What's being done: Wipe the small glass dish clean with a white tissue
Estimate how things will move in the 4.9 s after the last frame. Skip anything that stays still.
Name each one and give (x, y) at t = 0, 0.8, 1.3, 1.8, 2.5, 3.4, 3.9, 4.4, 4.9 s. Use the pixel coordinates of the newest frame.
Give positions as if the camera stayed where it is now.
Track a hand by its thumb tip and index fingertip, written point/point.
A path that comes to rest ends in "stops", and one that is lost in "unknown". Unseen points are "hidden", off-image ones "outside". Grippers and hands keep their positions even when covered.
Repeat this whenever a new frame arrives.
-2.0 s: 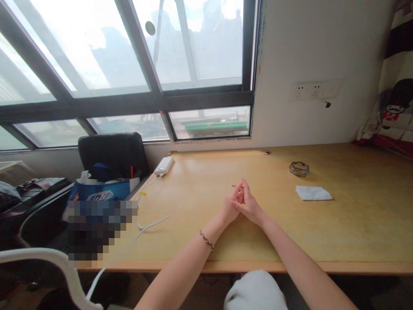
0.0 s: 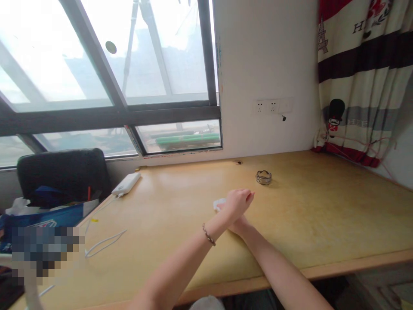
small glass dish: (263, 177) (263, 180) (258, 179) (160, 192) (160, 188) stops
white folded tissue: (221, 207) (219, 208) (217, 210) (215, 210) (214, 206) (213, 208) (195, 205) (199, 205) (175, 203)
left hand: (251, 193)/(247, 202) (266, 188)/(264, 183) (259, 190)/(259, 187) (161, 201)/(160, 199) (161, 195)/(162, 192) (175, 195)/(174, 189) (193, 207)/(197, 207) (193, 207)/(197, 208) (179, 205)/(181, 197)
right hand: (222, 210)/(221, 214) (217, 219)/(216, 207) (219, 222)/(215, 213) (218, 218)/(215, 212) (219, 216)/(214, 210) (220, 206)/(218, 208) (207, 203)/(206, 202) (213, 202)/(214, 205) (216, 200)/(218, 204)

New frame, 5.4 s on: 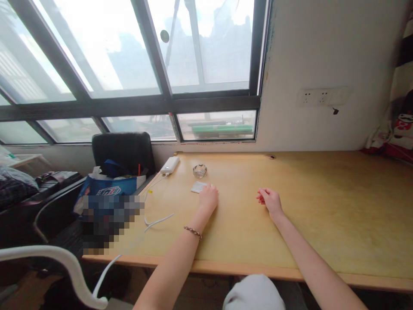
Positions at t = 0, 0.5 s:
white folded tissue: (201, 188) (187, 190)
left hand: (217, 190)/(215, 190) (201, 189)/(202, 189)

